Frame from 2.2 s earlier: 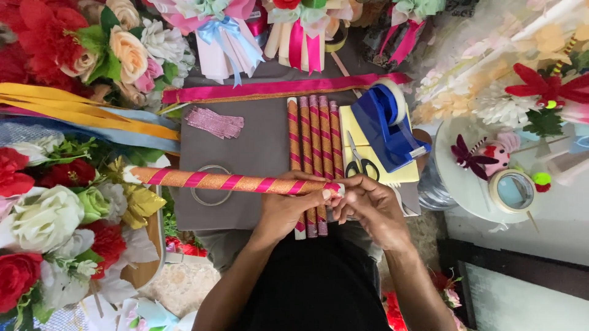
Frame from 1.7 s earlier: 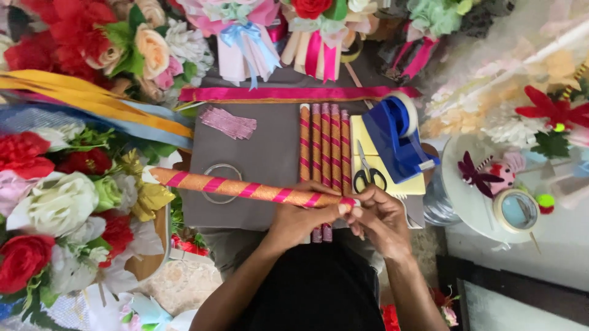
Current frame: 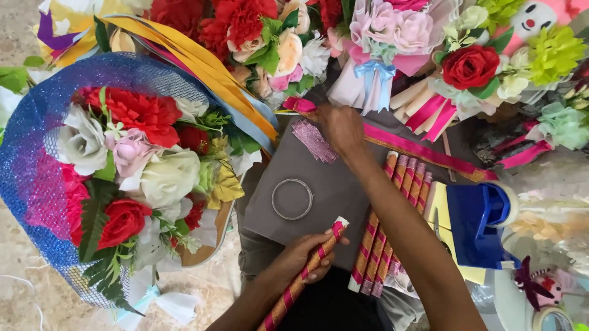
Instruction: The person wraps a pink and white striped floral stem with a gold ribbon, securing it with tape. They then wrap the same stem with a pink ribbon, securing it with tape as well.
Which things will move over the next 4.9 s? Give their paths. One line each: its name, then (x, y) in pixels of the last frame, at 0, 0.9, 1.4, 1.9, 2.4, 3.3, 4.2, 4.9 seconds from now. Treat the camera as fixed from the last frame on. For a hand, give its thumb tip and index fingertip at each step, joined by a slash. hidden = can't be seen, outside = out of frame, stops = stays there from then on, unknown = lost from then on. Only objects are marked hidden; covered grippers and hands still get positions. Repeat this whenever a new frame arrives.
gold and pink striped stick: (302, 279) (327, 286) (338, 287) (338, 206) (316, 152) (303, 217) (301, 258) (306, 261)
pink satin ribbon: (391, 141) (425, 191) (457, 239) (377, 176) (409, 125) (399, 140) stops
left hand: (331, 231)/(349, 244) (364, 212)/(364, 251) (374, 216)/(382, 236) (362, 128)/(358, 147) (316, 83)/(307, 105) (292, 138)/(315, 153) (298, 181)/(315, 198) (310, 184)/(327, 202)

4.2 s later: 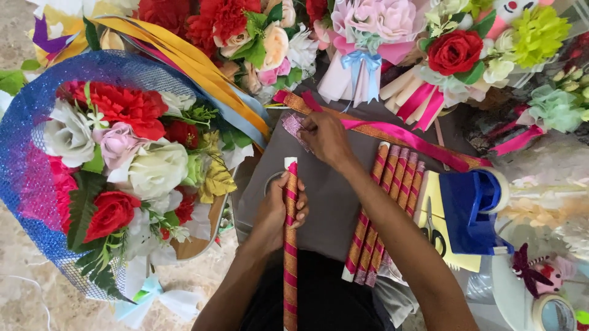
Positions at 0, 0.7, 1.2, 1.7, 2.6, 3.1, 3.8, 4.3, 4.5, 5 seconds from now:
gold and pink striped stick: (290, 246) (295, 248) (326, 248) (354, 258) (370, 264) (355, 260) (340, 273) (347, 272) (349, 272) (339, 262)
small pink glitter strip: hidden (313, 131) (366, 212) (438, 232) (439, 255) (430, 255) (405, 280) (418, 265) stops
left hand: (285, 170)/(304, 187) (297, 173)/(314, 191) (368, 204)/(358, 199) (414, 230)/(404, 223) (436, 239)/(423, 256) (423, 248)/(410, 250) (412, 278)/(386, 281) (412, 271)/(394, 279) (421, 272)/(403, 281) (416, 272)/(390, 280)
right hand: (301, 136)/(303, 127) (312, 132)/(311, 125) (371, 223)/(372, 208) (441, 227)/(444, 223) (434, 246)/(443, 237) (426, 248)/(435, 234) (401, 273)/(405, 256) (472, 276)/(465, 274) (466, 274)/(462, 271) (474, 275)/(471, 273)

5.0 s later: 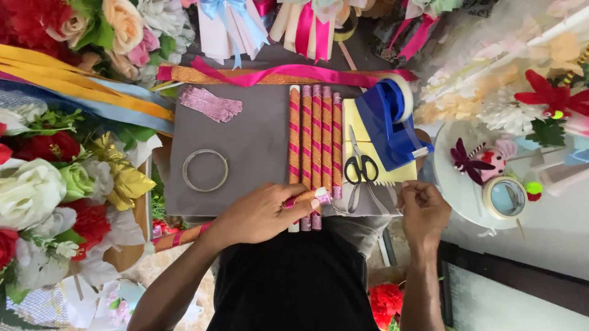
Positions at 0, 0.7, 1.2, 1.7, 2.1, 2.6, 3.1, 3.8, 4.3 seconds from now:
gold and pink striped stick: (239, 221) (232, 210) (228, 207) (229, 213) (234, 215) (257, 212) (265, 219) (270, 223) (279, 213)
small pink glitter strip: (324, 198) (331, 209) (334, 204) (330, 197) (328, 196) (312, 155) (314, 155) (312, 161) (319, 156)
left hand: (316, 203)/(300, 219) (329, 202)/(313, 212) (332, 205)/(316, 196) (327, 201)/(311, 201) (326, 195)/(310, 204) (296, 146)/(302, 172) (298, 148)/(305, 178) (301, 153)/(298, 187) (307, 150)/(316, 189)
right hand: (406, 186)/(402, 185) (341, 205)/(329, 201) (337, 200)/(336, 197) (334, 196)/(325, 191) (330, 192)/(325, 191) (315, 169)/(317, 176) (318, 161)/(322, 172) (318, 163)/(310, 147) (317, 161)/(314, 148)

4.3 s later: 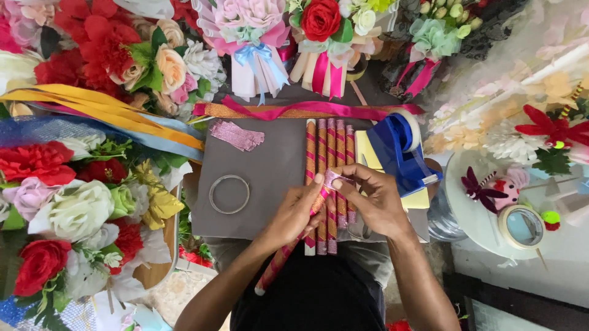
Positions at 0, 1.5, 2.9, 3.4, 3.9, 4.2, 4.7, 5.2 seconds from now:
small pink glitter strip: (333, 179) (327, 179) (325, 173) (327, 173) (324, 169) (324, 169) (324, 174) (329, 170)
left hand: (322, 174)/(330, 210) (317, 171)/(309, 208) (313, 162)/(312, 203) (316, 164)/(316, 205) (317, 161)/(315, 200) (313, 161)/(311, 202) (312, 165)/(308, 204) (321, 165)/(324, 202)
right hand: (331, 183)/(328, 172) (329, 181)/(323, 169) (328, 177)/(330, 182) (327, 179)/(319, 171) (328, 176)/(328, 175) (328, 176)/(329, 179) (329, 180)/(329, 185) (330, 180)/(325, 170)

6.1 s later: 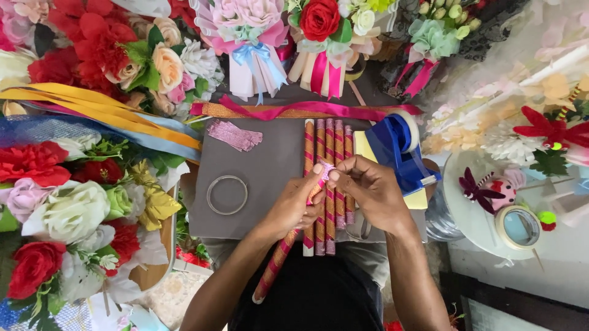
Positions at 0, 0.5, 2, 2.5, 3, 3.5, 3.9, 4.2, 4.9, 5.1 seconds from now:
gold and pink striped stick: (293, 233) (286, 238) (292, 254) (292, 253) (300, 245) (300, 242) (302, 242) (298, 253) (293, 256) (294, 257)
small pink glitter strip: (326, 171) (325, 180) (333, 194) (334, 194) (341, 189) (340, 185) (341, 185) (342, 190) stops
left hand: (320, 163)/(318, 203) (318, 168)/(309, 207) (327, 199)/(327, 224) (329, 200)/(328, 222) (338, 196)/(335, 221) (340, 191)/(336, 217) (341, 192)/(335, 220) (336, 190)/(336, 222) (335, 196)/(333, 225) (335, 192)/(335, 224)
right hand: (332, 175)/(332, 176) (327, 182)/(324, 167) (411, 212)/(408, 212) (409, 212)/(407, 212) (365, 209)/(363, 209) (349, 192)/(348, 195) (347, 191)/(351, 195) (347, 196)/(341, 185) (342, 193)/(340, 195) (341, 191)/(339, 197)

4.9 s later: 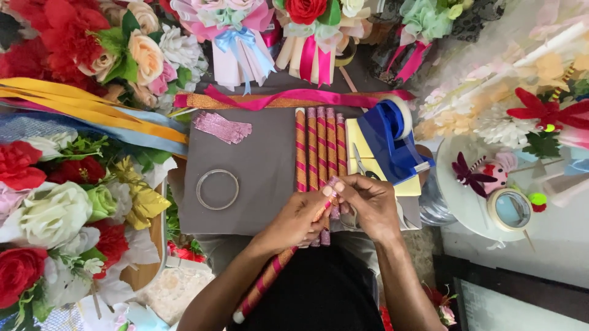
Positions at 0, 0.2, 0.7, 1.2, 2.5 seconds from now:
gold and pink striped stick: (289, 250) (289, 251) (213, 187) (257, 251) (217, 250)
small pink glitter strip: (335, 184) (335, 183) (127, 131) outside hidden
left hand: (329, 188)/(328, 216) (329, 183)/(330, 216) (132, 148)/(179, 149) (178, 200)/(230, 194) (210, 190)/(234, 201)
right hand: (337, 184)/(334, 186) (335, 182)/(333, 188) (287, 250)/(274, 229) (324, 152)/(314, 171) (209, 136)/(210, 128)

